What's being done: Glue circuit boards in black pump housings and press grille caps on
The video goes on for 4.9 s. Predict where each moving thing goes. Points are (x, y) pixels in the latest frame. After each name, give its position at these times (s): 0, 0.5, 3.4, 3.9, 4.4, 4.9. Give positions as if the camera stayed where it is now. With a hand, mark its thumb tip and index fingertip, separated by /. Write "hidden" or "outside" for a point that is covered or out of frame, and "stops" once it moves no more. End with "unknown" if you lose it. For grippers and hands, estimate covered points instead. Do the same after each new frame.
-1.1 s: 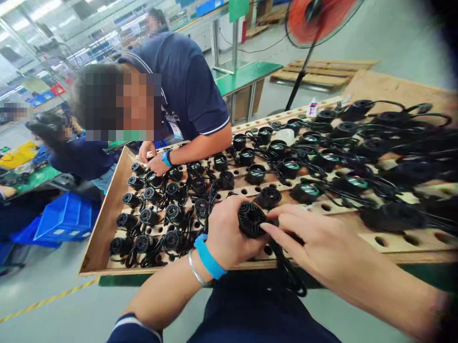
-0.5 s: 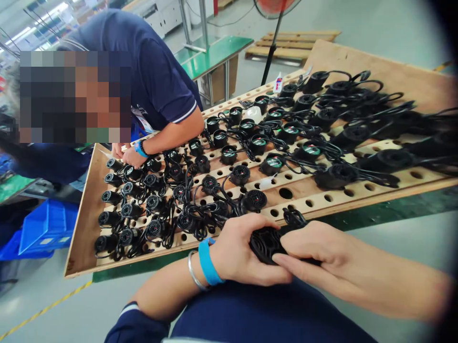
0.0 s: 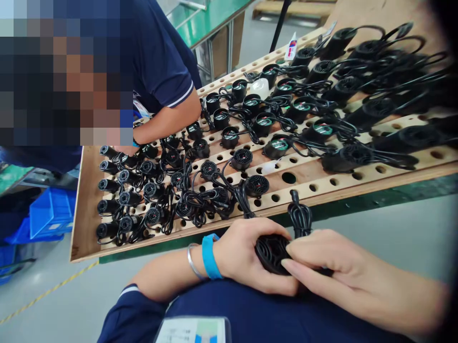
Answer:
black pump with grille cap and cord: (273, 252) (271, 256) (140, 180) (145, 177) (146, 165) (147, 105)
left hand: (304, 289)/(294, 247) (300, 288)/(291, 248) (156, 173)/(142, 170) (156, 171)/(142, 168) (157, 160)/(144, 158) (160, 115)/(133, 110)
right hand: (282, 259)/(321, 283) (280, 260)/(323, 284) (153, 200)/(168, 193) (155, 205)/(158, 191) (164, 183)/(162, 167) (120, 245)/(129, 226)

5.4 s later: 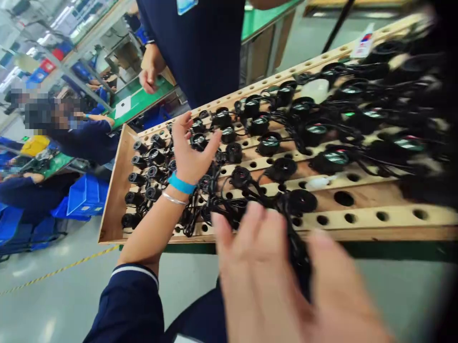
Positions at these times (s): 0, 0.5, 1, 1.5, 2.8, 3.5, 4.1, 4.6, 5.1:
small white glue bottle with long nozzle: (318, 183) (318, 183) (321, 186) outside (387, 106) (366, 121) (367, 123) (370, 121) (370, 118)
black pump housing with circuit board and cord: (331, 160) (331, 160) (331, 160) (331, 160) (338, 161) (340, 160) (339, 161) (340, 159) (342, 158)
left hand: (218, 135)/(191, 113) (302, 200)/(295, 165) outside (422, 176)/(390, 174) (380, 148)/(344, 176) (379, 148)/(347, 176) (378, 149)/(347, 176) (383, 146)/(348, 174) (383, 144)/(347, 174)
right hand: (244, 293)/(225, 239) (393, 199)/(378, 182) (329, 194)/(315, 186) outside/(444, 123) (386, 97)/(391, 117) (363, 116)/(370, 130) (363, 120)/(371, 133) (367, 117)/(370, 131) unknown

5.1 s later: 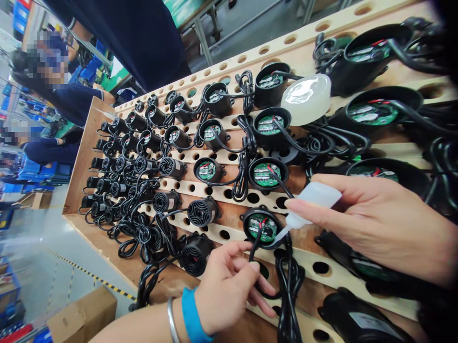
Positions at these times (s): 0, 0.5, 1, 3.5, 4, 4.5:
small white glue bottle with long nozzle: (312, 200) (314, 197) (307, 203) hidden (431, 299) (296, 230)
left hand: (269, 258)/(251, 250) (264, 252)/(246, 257) (264, 251)/(246, 256) (270, 266)/(263, 261) (253, 255)/(254, 266) (262, 300)/(254, 274)

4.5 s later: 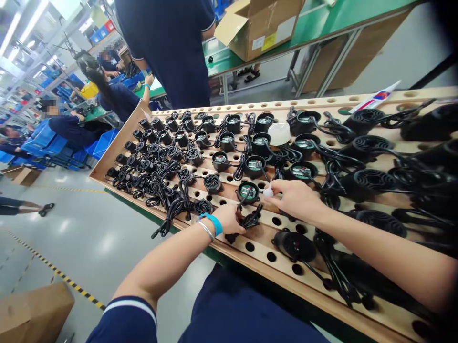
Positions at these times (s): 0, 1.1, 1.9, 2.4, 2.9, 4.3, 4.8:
small white glue bottle with long nozzle: (269, 193) (267, 197) (267, 197) hidden hidden outside (434, 260)
round black grille cap: hidden hidden (294, 217) (243, 228) (199, 237) (231, 228) (248, 233)
left hand: (244, 234)/(241, 224) (244, 206)/(241, 204) (296, 226)/(276, 206) unknown
right hand: (266, 194)/(267, 194) (267, 164)/(268, 164) (304, 216)/(289, 225) unknown

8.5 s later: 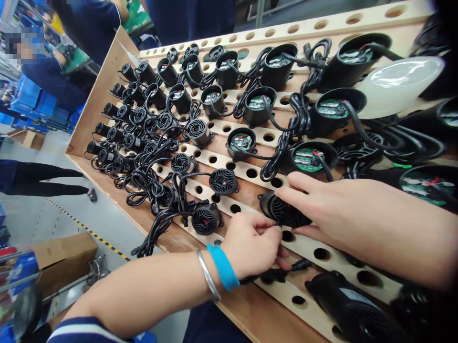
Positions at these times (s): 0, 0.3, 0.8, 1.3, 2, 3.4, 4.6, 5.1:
round black grille cap: hidden (288, 211) (284, 208) (279, 209) (279, 204) (285, 202) (284, 205) (280, 202)
left hand: (278, 230)/(288, 238) (279, 233)/(288, 243) (278, 230)/(284, 239) (279, 211)/(280, 209) (282, 210)/(280, 205) (281, 206)/(277, 209) (289, 210)/(278, 216) (284, 209)/(279, 214)

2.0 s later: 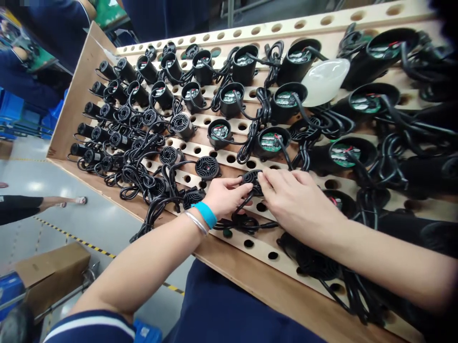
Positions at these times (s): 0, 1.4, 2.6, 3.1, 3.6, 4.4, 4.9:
left hand: (256, 184)/(255, 182) (255, 182)/(253, 186) (260, 183)/(254, 190) (257, 183)/(254, 189) (254, 173)/(250, 189) (250, 173)/(244, 186) (250, 216)/(257, 177)
right hand: (271, 191)/(262, 175) (273, 124)/(278, 152) (258, 199)/(255, 193) (271, 203)/(257, 185) (266, 208)/(254, 183) (267, 214)/(252, 180) (272, 218)/(260, 181)

